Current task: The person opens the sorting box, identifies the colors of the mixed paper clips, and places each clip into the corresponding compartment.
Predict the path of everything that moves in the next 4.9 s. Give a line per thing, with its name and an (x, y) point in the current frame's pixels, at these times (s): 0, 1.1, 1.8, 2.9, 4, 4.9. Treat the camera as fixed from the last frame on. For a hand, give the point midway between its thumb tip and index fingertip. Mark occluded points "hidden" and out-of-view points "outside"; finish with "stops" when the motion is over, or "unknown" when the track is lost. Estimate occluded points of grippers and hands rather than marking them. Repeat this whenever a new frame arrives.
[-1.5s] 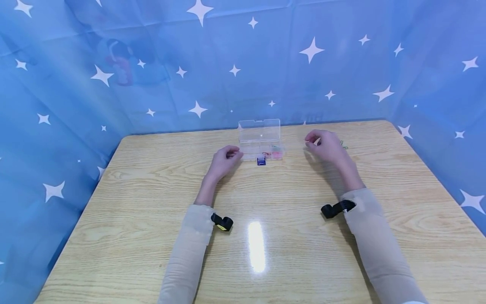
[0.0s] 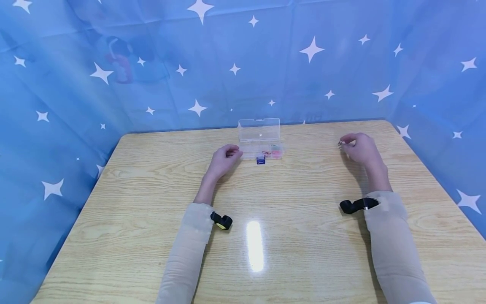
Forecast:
green paper clip: hidden (339, 146) (318, 140) (286, 138) (275, 144) hidden
right hand: (348, 143) (347, 144) (326, 140) (293, 138) (283, 142) (301, 141)

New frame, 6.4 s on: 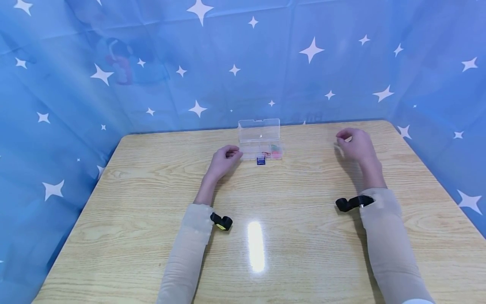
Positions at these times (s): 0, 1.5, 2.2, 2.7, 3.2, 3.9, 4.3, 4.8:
dark green paper clip: hidden hidden hidden (339, 144) (330, 141) (308, 138) (295, 138) (281, 138)
right hand: (344, 137) (350, 145) (350, 146) (346, 145) (337, 141) (317, 137) (303, 138) (288, 138)

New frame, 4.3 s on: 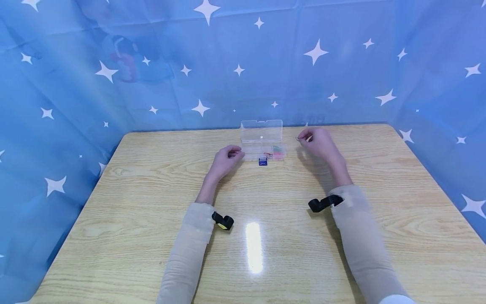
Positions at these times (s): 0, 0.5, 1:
dark green paper clip: (298, 139) (284, 139) (277, 145)
right hand: (306, 139) (291, 139) (283, 142)

